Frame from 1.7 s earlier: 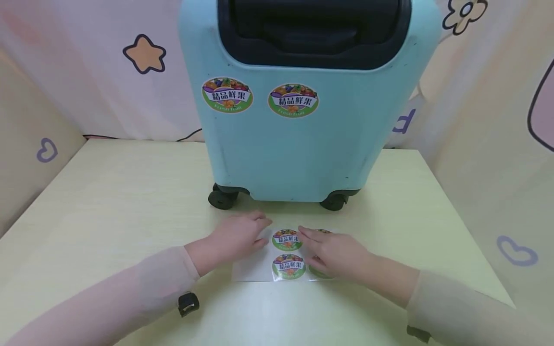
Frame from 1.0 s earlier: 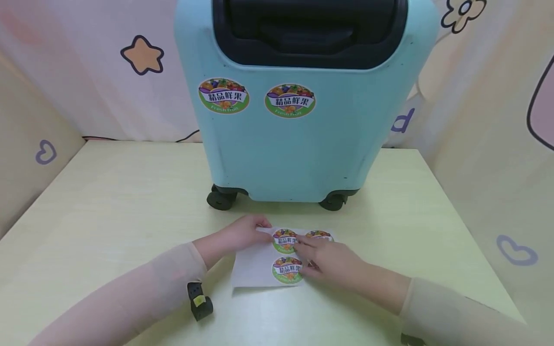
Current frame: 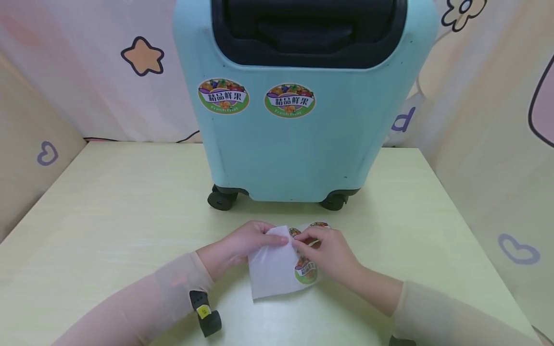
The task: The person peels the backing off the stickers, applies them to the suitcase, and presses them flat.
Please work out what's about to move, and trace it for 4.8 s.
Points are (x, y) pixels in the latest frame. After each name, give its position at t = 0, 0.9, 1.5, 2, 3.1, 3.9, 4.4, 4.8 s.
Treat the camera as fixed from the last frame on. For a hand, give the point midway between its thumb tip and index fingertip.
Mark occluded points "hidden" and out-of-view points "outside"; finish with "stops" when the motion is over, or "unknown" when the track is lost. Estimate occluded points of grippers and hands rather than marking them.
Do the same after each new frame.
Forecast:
oval fruit sticker: (298, 237) (312, 233) (309, 204) (319, 194) (350, 126) (349, 108) stops
oval fruit sticker: (306, 270) (285, 268) (298, 274) stops
oval fruit sticker: hidden (322, 269) (335, 273) stops
left hand: (289, 236) (271, 232) (304, 213) (306, 205) (295, 126) (329, 81) stops
right hand: (295, 240) (323, 227) (324, 206) (309, 206) (369, 133) (370, 111) stops

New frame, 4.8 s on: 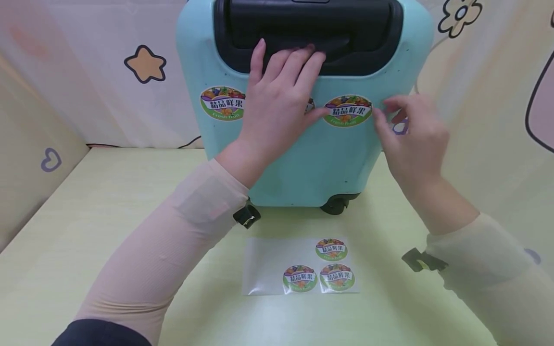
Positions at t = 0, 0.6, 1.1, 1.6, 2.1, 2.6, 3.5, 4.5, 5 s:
left hand: (327, 90) (325, 87) (325, 83) (325, 80) (324, 75) (321, 74) (323, 74) (310, 147) (270, 215)
right hand: (371, 113) (323, 147) (326, 148) (337, 137) (313, 139) (345, 129) (341, 141) (335, 195) (316, 258)

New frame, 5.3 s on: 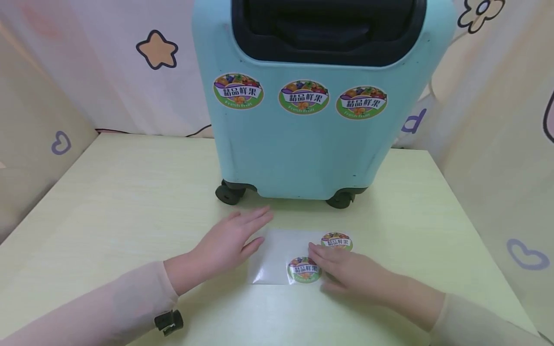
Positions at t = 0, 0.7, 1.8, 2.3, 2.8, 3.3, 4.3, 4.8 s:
white sticker backing sheet: (306, 257) (306, 257) (300, 243) (294, 240) (291, 236) (285, 237) (295, 248) (293, 248)
oval fruit sticker: (305, 269) (305, 269) (298, 252) (293, 249) (292, 245) (291, 245) (305, 229) (284, 219)
left hand: (272, 224) (269, 249) (284, 269) (286, 248) (290, 246) (290, 246) (285, 260) (278, 222)
right hand: (315, 263) (310, 263) (303, 250) (297, 249) (293, 249) (294, 247) (314, 225) (291, 229)

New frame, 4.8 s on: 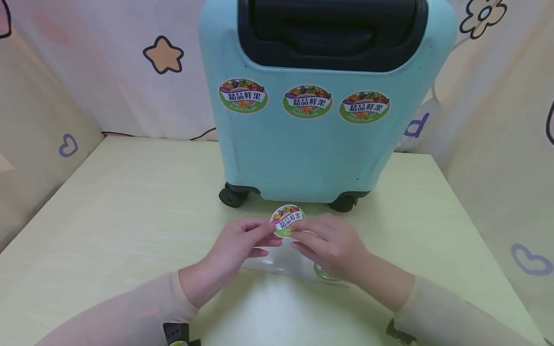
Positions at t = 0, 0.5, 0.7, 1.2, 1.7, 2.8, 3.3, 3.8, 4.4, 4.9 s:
oval fruit sticker: (287, 221) (283, 210) (277, 197) (260, 153) (241, 135) (242, 131) stops
left hand: (281, 224) (274, 211) (265, 197) (219, 141) (220, 121) (221, 112) (220, 114) (223, 108) (236, 109) (224, 107)
right hand: (294, 232) (301, 204) (297, 196) (282, 160) (263, 141) (271, 132) (234, 157) (295, 75) stops

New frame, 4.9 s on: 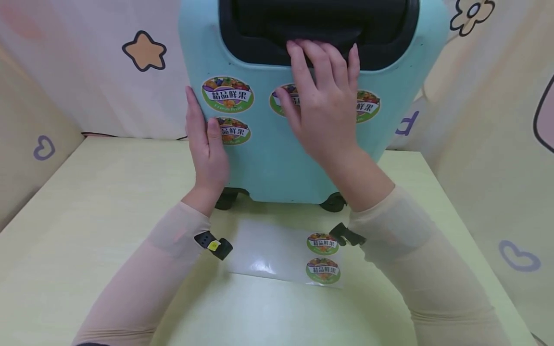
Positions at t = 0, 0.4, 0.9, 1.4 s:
left hand: (209, 106) (214, 109) (212, 105) (227, 110)

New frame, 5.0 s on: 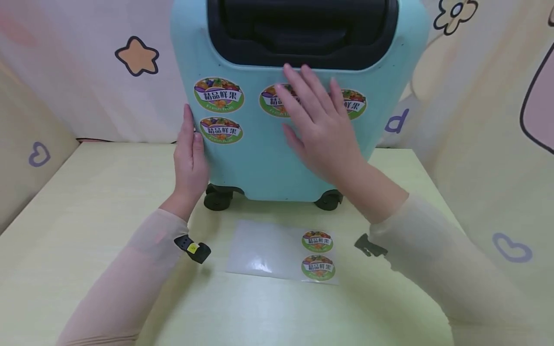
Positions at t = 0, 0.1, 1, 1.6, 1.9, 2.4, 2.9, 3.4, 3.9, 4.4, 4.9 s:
white sticker backing sheet: (282, 252) (282, 252) (282, 252) (275, 251) (272, 248) (270, 240) (265, 239) (268, 238) (272, 238) (277, 244) (282, 250)
oval fruit sticker: (318, 267) (318, 267) (318, 267) (311, 266) (307, 260) (301, 252) (294, 253) (296, 252) (301, 236) (304, 230) (284, 227)
left hand: (203, 124) (202, 125) (206, 169) (234, 217) (253, 237) (282, 264) (289, 250) (292, 250) (288, 255) unknown
right hand: (283, 114) (285, 148) (312, 258) (308, 260) (304, 255) (300, 248) (295, 252) (293, 252) (311, 228) (314, 221) (297, 222)

